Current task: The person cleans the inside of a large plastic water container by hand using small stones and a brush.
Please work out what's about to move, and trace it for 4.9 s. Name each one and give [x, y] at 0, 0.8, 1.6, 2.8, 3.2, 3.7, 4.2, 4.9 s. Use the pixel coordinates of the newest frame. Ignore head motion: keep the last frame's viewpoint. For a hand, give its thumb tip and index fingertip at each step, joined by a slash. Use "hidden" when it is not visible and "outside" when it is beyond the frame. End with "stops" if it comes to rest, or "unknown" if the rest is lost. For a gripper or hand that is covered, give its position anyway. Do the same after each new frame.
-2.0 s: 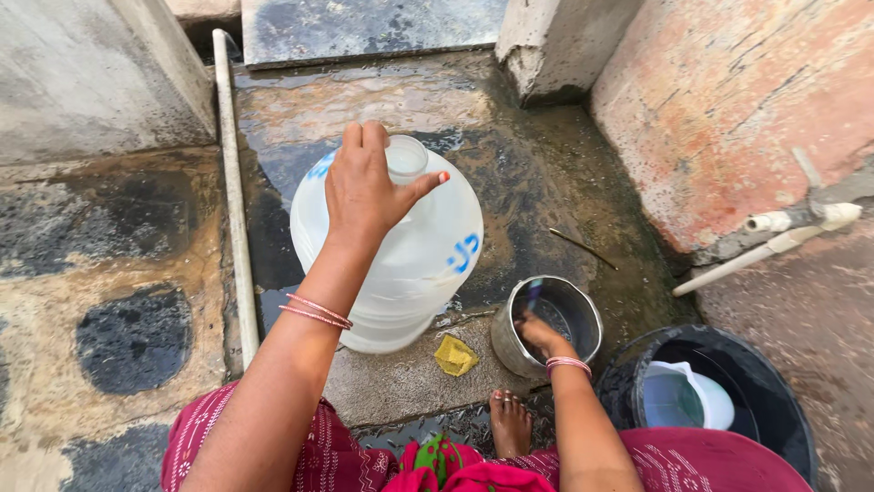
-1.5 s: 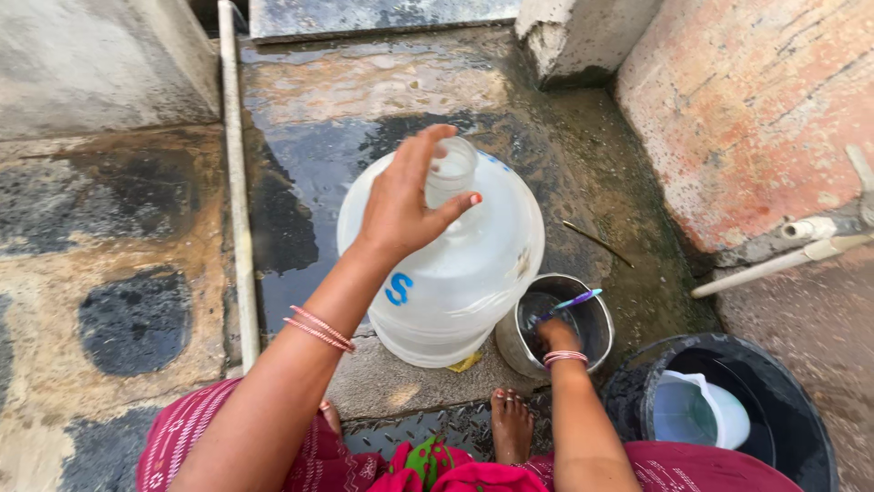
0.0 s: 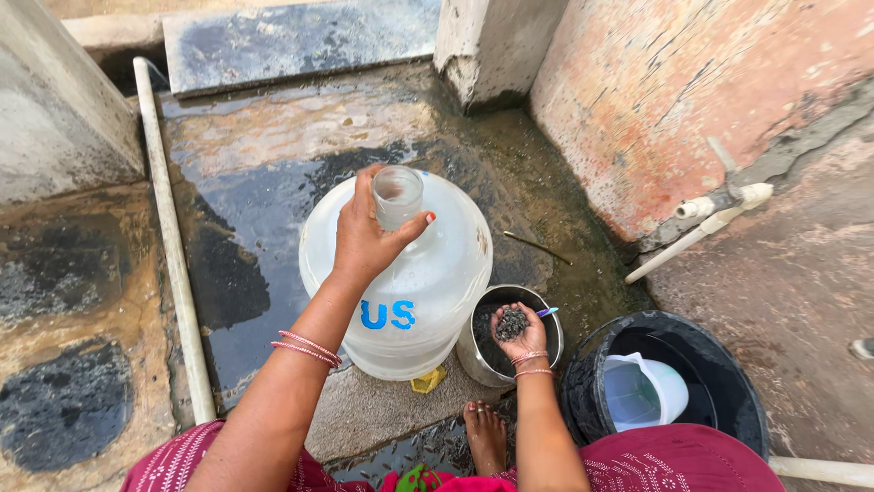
large clear plastic water container with blue lettering: [396, 273] [363, 299] [372, 294] [360, 307] [367, 304] [369, 288] [362, 268] [351, 276]
handful of small dark stones: [511, 324] [530, 331] [562, 269] [472, 222] hidden hidden hidden hidden
left hand: [430, 217]/[388, 172] [414, 234]/[373, 190] [432, 248]/[402, 204] [463, 267]/[437, 218] [457, 265]/[422, 215] [409, 257]/[382, 204] [386, 236]/[358, 187] [377, 233]/[347, 187]
right hand: [521, 299]/[516, 302] [543, 310]/[539, 300] [583, 250]/[583, 245] [513, 168]/[477, 176] [601, 221]/[577, 221] [478, 324]/[485, 316] [462, 341]/[465, 341] [508, 296]/[500, 304]

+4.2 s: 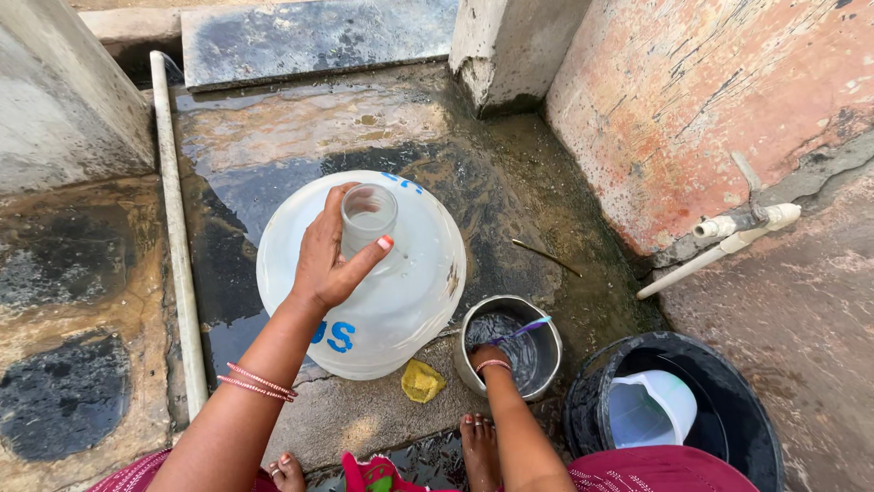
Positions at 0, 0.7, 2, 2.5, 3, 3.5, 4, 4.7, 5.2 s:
large clear plastic water container with blue lettering: [362, 273] [350, 281] [353, 310] [360, 305] [377, 313] [375, 325] [370, 321] [377, 315] [358, 296]
handful of small dark stones: hidden [512, 335] [539, 334] [542, 339] [545, 286] [490, 219] [488, 224] hidden hidden
left hand: [388, 241]/[362, 188] [378, 238]/[351, 188] [399, 265]/[364, 206] [406, 264]/[378, 206] [433, 277]/[408, 217] [452, 291]/[431, 229] [456, 292]/[433, 227] [446, 286]/[420, 223] [409, 267]/[384, 209]
right hand: [468, 348]/[471, 348] [517, 305]/[508, 313] [558, 323]/[552, 310] [559, 320]/[557, 315] [559, 269]/[558, 262] [520, 182]/[497, 184] [516, 192]/[484, 187] [620, 200]/[591, 203] [574, 315]/[529, 325]

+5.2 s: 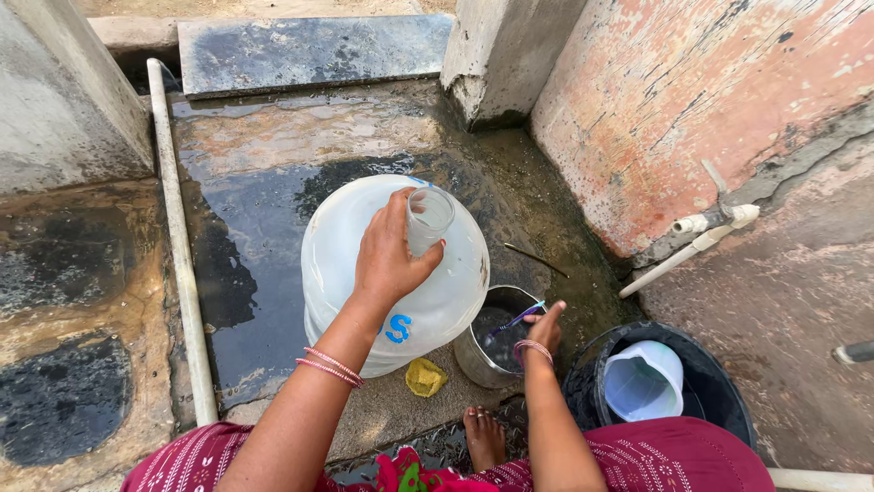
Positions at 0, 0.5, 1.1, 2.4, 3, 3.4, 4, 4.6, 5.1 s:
large clear plastic water container with blue lettering: [395, 271] [390, 264] [335, 307] [356, 270] [353, 267] [347, 267] [336, 264] stops
purple and teal toothbrush: [518, 318] [521, 295] [517, 304] [421, 244] [394, 216] [378, 222] [355, 251] [360, 224] [365, 230]
left hand: [440, 245]/[419, 193] [429, 238]/[403, 185] [383, 275]/[369, 226] [360, 261]/[398, 211] [394, 212]/[400, 213] [389, 214]/[391, 194] [315, 180]/[367, 175] [384, 245]/[361, 169] [387, 259]/[371, 199]
right hand: [567, 301]/[526, 314] [514, 292]/[522, 302] [542, 231]/[552, 225] [410, 161]/[420, 185] [504, 173]/[467, 162] [380, 203]/[384, 173] [359, 189]/[380, 203] [378, 161]/[375, 186] [374, 168]/[373, 187]

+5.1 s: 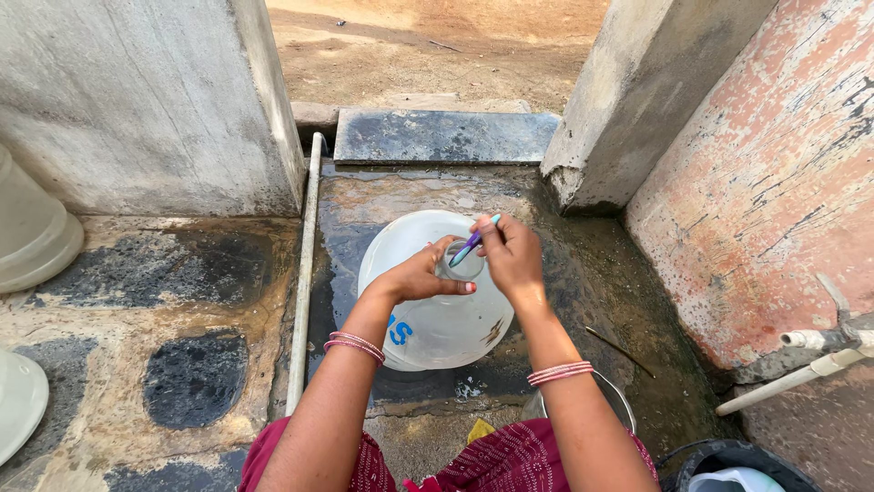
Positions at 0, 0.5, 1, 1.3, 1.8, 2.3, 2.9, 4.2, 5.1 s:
purple and teal toothbrush: [471, 243] [467, 253] [463, 254] [476, 259] [482, 258] [489, 254] [483, 276] [477, 273] [476, 255]
left hand: [475, 294]/[469, 246] [471, 292]/[465, 242] [470, 291]/[455, 234] [471, 299]/[468, 249] [470, 303]/[473, 258] [474, 303]/[471, 256] [457, 317]/[472, 250] [444, 300]/[468, 245] [471, 293]/[460, 241]
right hand: [477, 217]/[474, 232] [464, 224]/[474, 242] [460, 226]/[467, 238] [486, 215]/[490, 232] [491, 228]/[494, 233] [496, 226]/[501, 232] [483, 241]/[487, 250] [478, 237]/[488, 246] [499, 227]/[491, 242]

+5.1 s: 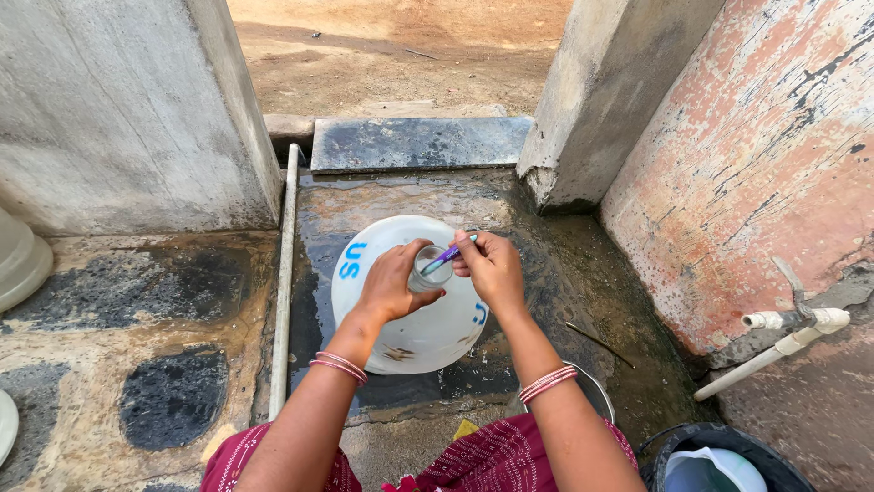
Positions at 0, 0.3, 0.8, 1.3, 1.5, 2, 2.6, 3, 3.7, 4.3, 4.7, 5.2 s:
purple and teal toothbrush: [445, 257] [445, 280] [444, 264] [440, 264] [434, 271] [436, 270] [431, 270] [441, 260] [439, 266] [438, 266] [427, 271] [430, 275]
left hand: [443, 295]/[430, 244] [432, 320]/[444, 255] [418, 313]/[432, 262] [418, 312]/[432, 263] [417, 311]/[430, 259] [417, 313]/[433, 261] [446, 299]/[429, 251] [433, 302]/[427, 251] [414, 314]/[431, 266] [408, 306]/[432, 266] [412, 306]/[431, 256] [412, 305]/[434, 251]
right hand: [465, 229]/[459, 244] [438, 254]/[450, 263] [451, 240]/[462, 246] [445, 240]/[458, 246] [431, 253]/[443, 256] [438, 247]/[451, 255] [423, 251]/[439, 259] [456, 234]/[451, 242] [445, 232]/[452, 245] [442, 239]/[455, 251] [427, 249]/[437, 252] [420, 248]/[436, 253]

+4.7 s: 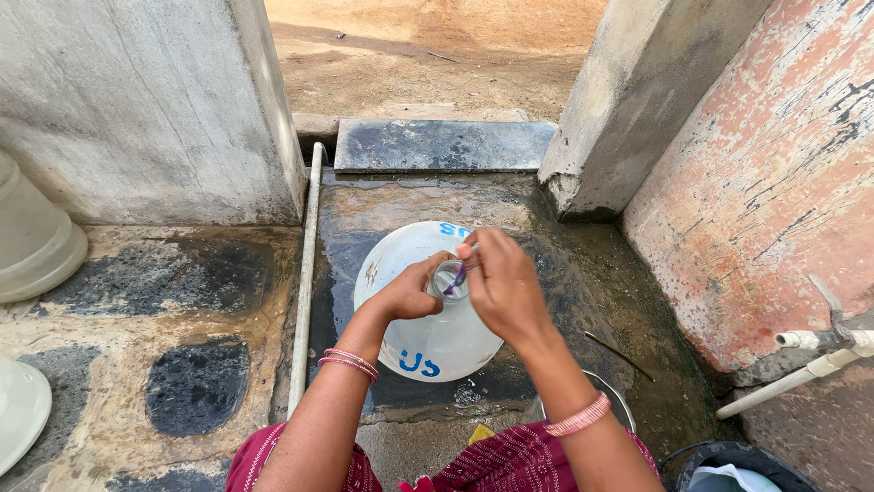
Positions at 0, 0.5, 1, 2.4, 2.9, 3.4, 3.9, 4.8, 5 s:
purple and teal toothbrush: [460, 272] [461, 276] [463, 274] [473, 264] [470, 280] [492, 260] [479, 262] [476, 273] [486, 265]
left hand: [436, 306]/[456, 257] [436, 305]/[459, 252] [438, 305]/[459, 252] [451, 303]/[463, 256] [461, 323]/[468, 261] [458, 320]/[474, 273] [446, 306]/[468, 264] [450, 304]/[477, 260] [446, 305]/[471, 272]
right hand: [462, 249]/[471, 253] [453, 248]/[467, 254] [455, 251]/[467, 256] [488, 234]/[479, 252] [461, 257]/[473, 264] [513, 224]/[512, 241] [487, 235]/[492, 245] [479, 243]/[485, 250] [496, 241]/[496, 246]

